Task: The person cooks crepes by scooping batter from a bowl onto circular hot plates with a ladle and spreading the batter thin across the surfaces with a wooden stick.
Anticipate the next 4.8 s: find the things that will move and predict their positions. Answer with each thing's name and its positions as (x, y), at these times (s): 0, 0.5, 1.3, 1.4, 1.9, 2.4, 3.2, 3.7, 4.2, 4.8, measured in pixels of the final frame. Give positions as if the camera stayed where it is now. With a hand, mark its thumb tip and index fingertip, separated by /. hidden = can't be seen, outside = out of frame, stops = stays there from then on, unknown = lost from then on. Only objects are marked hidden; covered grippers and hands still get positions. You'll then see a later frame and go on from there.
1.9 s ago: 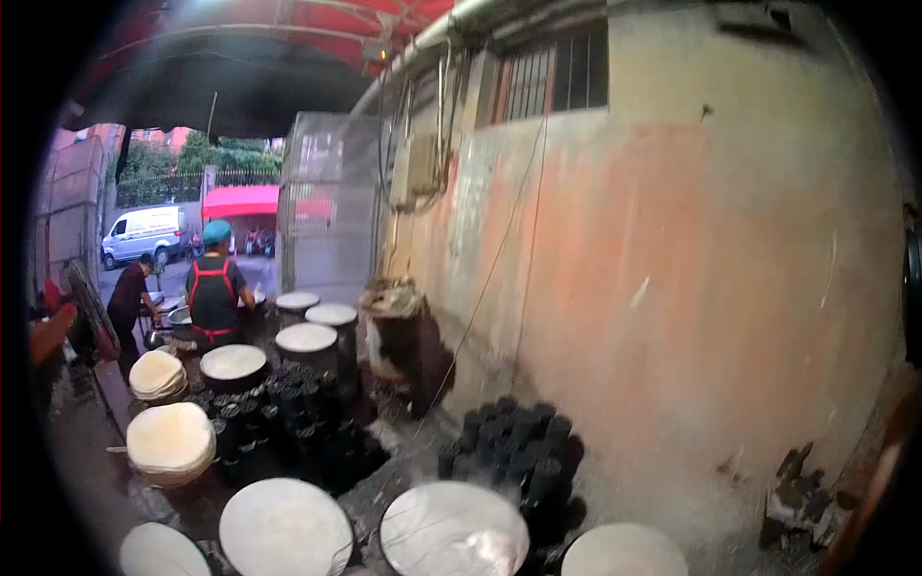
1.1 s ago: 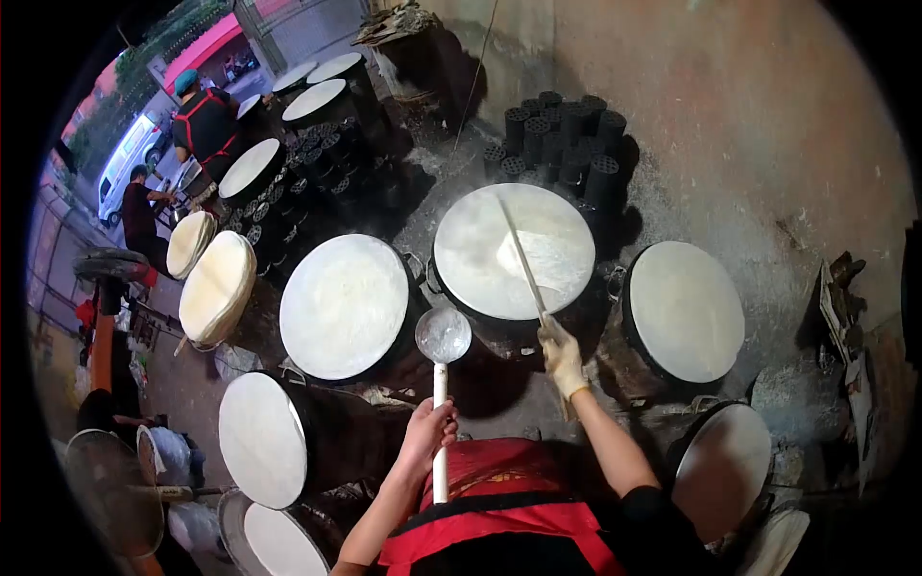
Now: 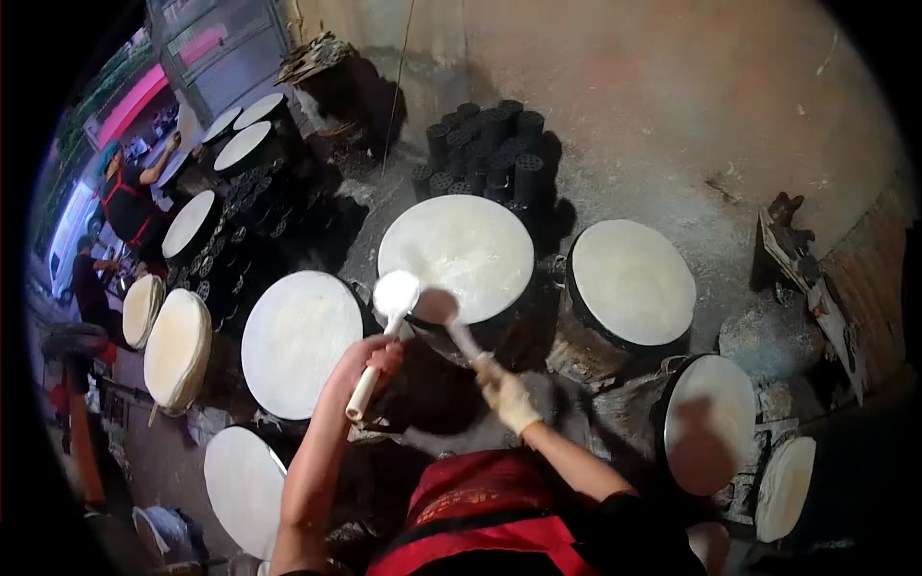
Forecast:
metal ladle with white handle: (389, 325) (394, 405) (616, 426) (628, 420) (655, 409) (670, 471) outside outside outside outside
long flat wooden spreading stick: (467, 343) (478, 352) (674, 337) (691, 338) hidden (774, 549) (500, 375) outside outside outside
round cooked crepe: (710, 425) (710, 425) (710, 425) (708, 426) (842, 451) (778, 489) hidden hidden hidden hidden
left hand: (390, 337)/(392, 345) (383, 422)/(386, 424) (597, 443)/(602, 444) (609, 435)/(613, 437) (641, 417)/(649, 422) (657, 487)/(653, 501) outside outside outside outside
right hand: (490, 372)/(490, 355) (493, 429)/(508, 411) (696, 401)/(701, 404) (711, 404)/(717, 406) unknown

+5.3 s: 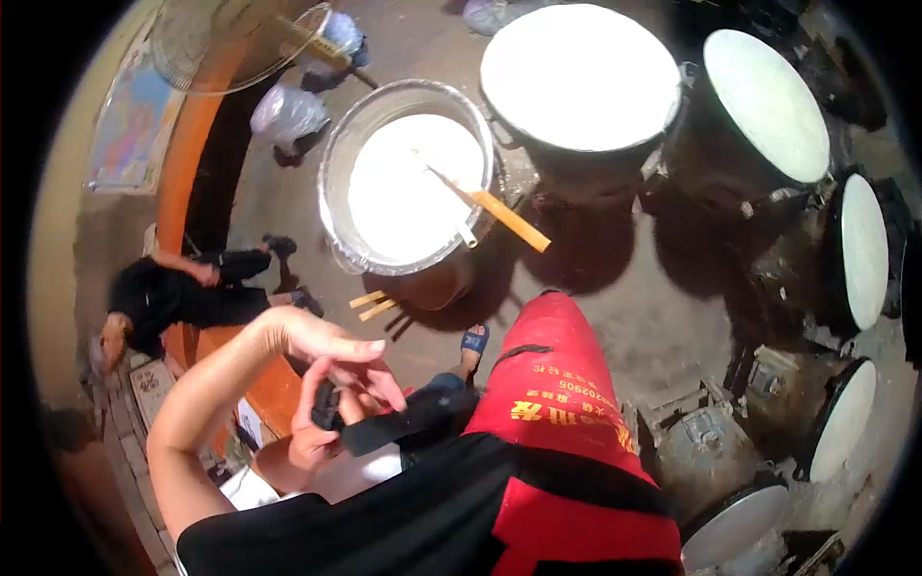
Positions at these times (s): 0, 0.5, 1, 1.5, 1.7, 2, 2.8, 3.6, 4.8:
left hand: (359, 385)/(395, 331) (400, 360)/(459, 357) (559, 273)/(556, 288) (683, 334)/(690, 334) (687, 309)/(700, 308) (671, 303)/(690, 302) (576, 375)/(584, 339) (585, 361)/(571, 339) (594, 353)/(600, 353)
right hand: (708, 512)/(705, 509) (746, 503)/(753, 492) (739, 493)/(751, 472) (702, 361)/(697, 374) (659, 345)/(654, 363) (634, 345)/(634, 362) (639, 321)/(644, 352) (578, 358)/(597, 335) (614, 349)/(610, 335)

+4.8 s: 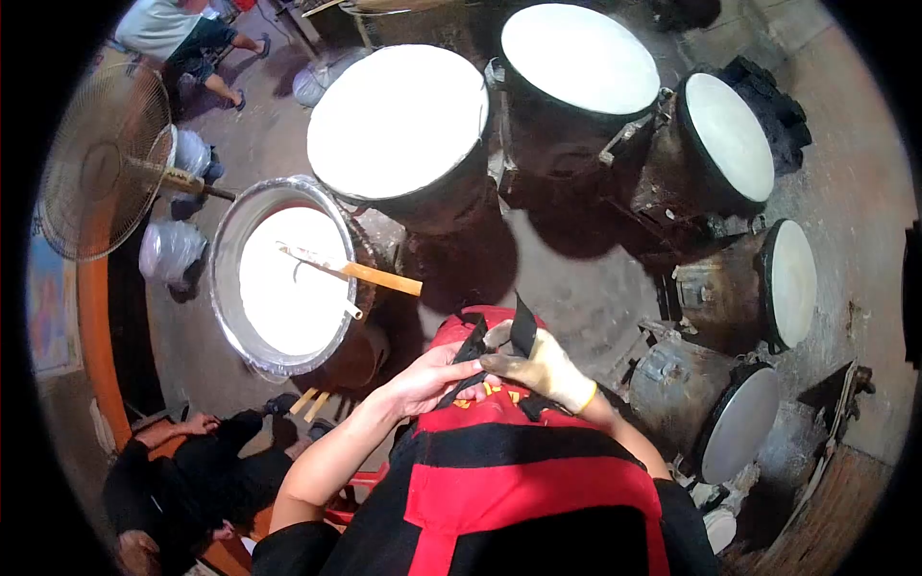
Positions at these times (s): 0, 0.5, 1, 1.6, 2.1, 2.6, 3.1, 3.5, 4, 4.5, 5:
metal ladle with white handle: (334, 297) (334, 297) (334, 297) (334, 297) (334, 297) (334, 297) (334, 297) (334, 297) (334, 297) (307, 286) (246, 312)
long flat wooden spreading stick: (350, 269) (350, 269) (350, 269) (350, 269) (350, 269) (350, 269) (350, 269) (350, 269) (350, 269) (332, 258) (299, 250)
left hand: (481, 364)/(490, 360) (489, 380)/(500, 350) (468, 377)/(486, 352) (405, 330)/(408, 305) (405, 338)/(401, 315) (419, 332)/(406, 313) (431, 344)/(409, 313) (436, 342)/(410, 307) (352, 370)/(356, 367) (298, 289)/(307, 286) (240, 323)/(238, 317)
right hand: (495, 352)/(489, 341) (602, 307)/(589, 311) (548, 291)/(533, 294) (440, 308)/(447, 294) (448, 286)/(447, 304) (438, 289)/(438, 303) (429, 308)/(433, 298) (474, 292)/(467, 299) (415, 286)/(400, 242) (358, 282)/(345, 253) (330, 274)/(316, 254)

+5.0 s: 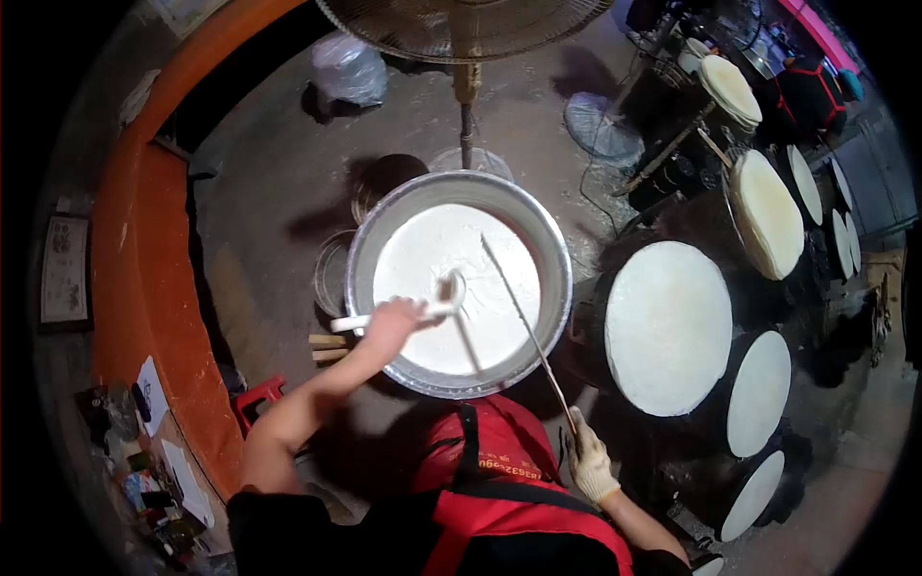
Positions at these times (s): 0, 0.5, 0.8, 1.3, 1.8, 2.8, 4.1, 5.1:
metal ladle with white handle: (425, 310) (465, 323) (474, 334) (330, 431) (662, 518) outside outside outside
long flat wooden spreading stick: (532, 337) (493, 322) (507, 354) (557, 324) (681, 472) outside outside outside
left hand: (416, 321)/(417, 310) (472, 332)/(473, 336) (481, 350)/(484, 357) (334, 508)/(369, 486) (651, 549)/(634, 550) outside outside outside
right hand: (574, 439)/(580, 412) (516, 395)/(520, 364) (542, 468)/(549, 439) (596, 503)/(625, 502) (606, 560)/(633, 553) outside outside outside

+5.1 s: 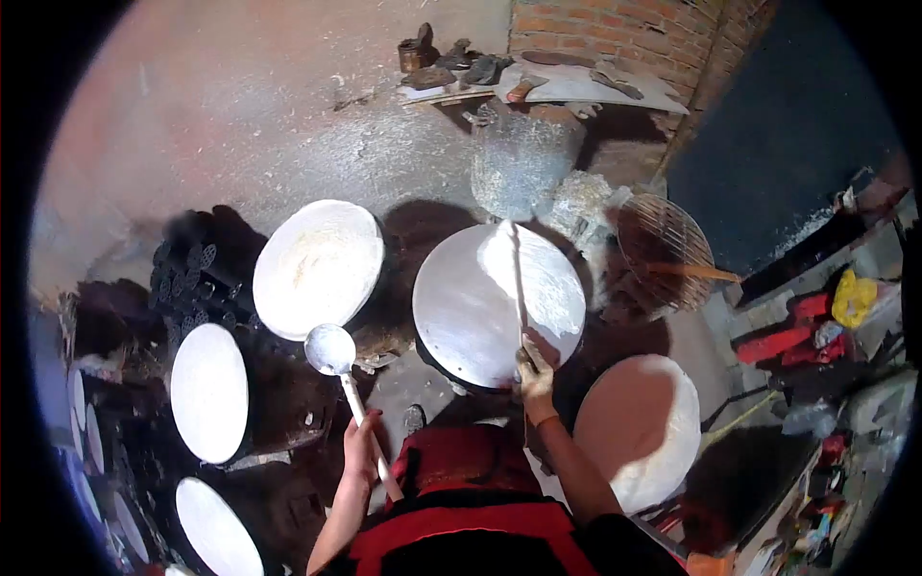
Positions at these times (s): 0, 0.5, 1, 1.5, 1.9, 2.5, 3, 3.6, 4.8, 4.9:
metal ladle with white handle: (350, 392) (366, 434) (367, 438) (371, 446) (353, 415) (275, 459) (292, 460) (366, 468) (410, 450) (408, 435)
long flat wooden spreading stick: (521, 310) (515, 306) (510, 304) (512, 350) (511, 392) (421, 318) (450, 385) (470, 385) (551, 357) (524, 356)
left hand: (374, 414)/(377, 414) (391, 449)/(395, 447) (392, 455)/(397, 452) (393, 463)/(400, 463) (361, 445)/(368, 444) (287, 485)/(293, 479) (303, 488)/(310, 478) (381, 503)/(385, 501) (410, 484)/(415, 478) (408, 464)/(412, 459)
right hand: (520, 360)/(523, 342) (530, 347)/(527, 334) (557, 356)/(548, 342) (572, 387)/(563, 375) (545, 472)/(537, 455) (400, 342)/(406, 334) (444, 386)/(440, 381) (484, 437)/(484, 428) (539, 394)/(544, 380) (528, 408)/(529, 395)

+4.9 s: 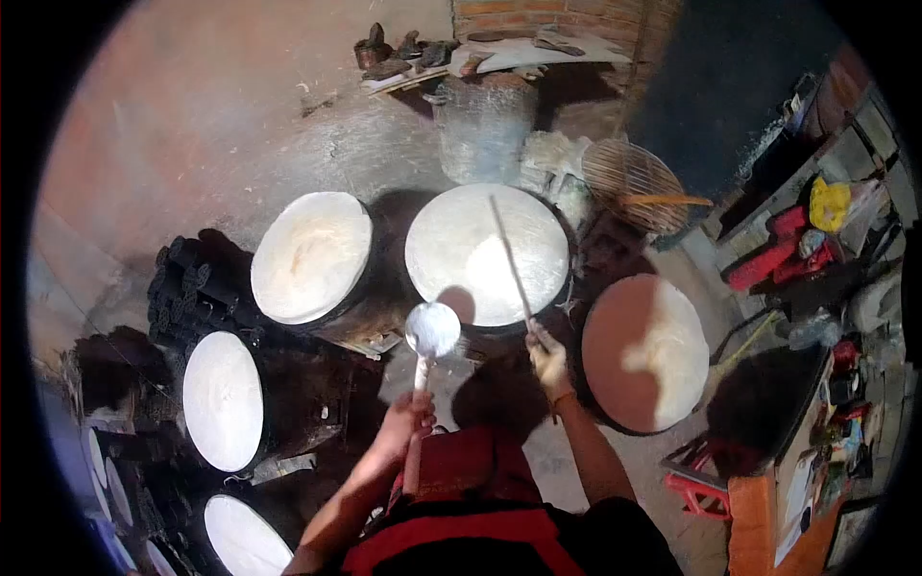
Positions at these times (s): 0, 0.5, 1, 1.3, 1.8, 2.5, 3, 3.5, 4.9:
metal ladle with white handle: (422, 372) (458, 311) (381, 379) (389, 497) outside outside outside outside outside
long flat wooden spreading stick: (519, 288) (478, 307) (477, 339) (464, 353) outside outside outside outside outside
left hand: (427, 401)/(430, 397) (473, 319)/(477, 315) (392, 396)/(392, 393) (406, 495)/(408, 504) outside outside outside outside outside
right hand: (533, 337)/(531, 325) (498, 377)/(490, 375) (509, 378)/(507, 360) (500, 380)/(495, 372) (397, 575)/outside outside outside outside outside

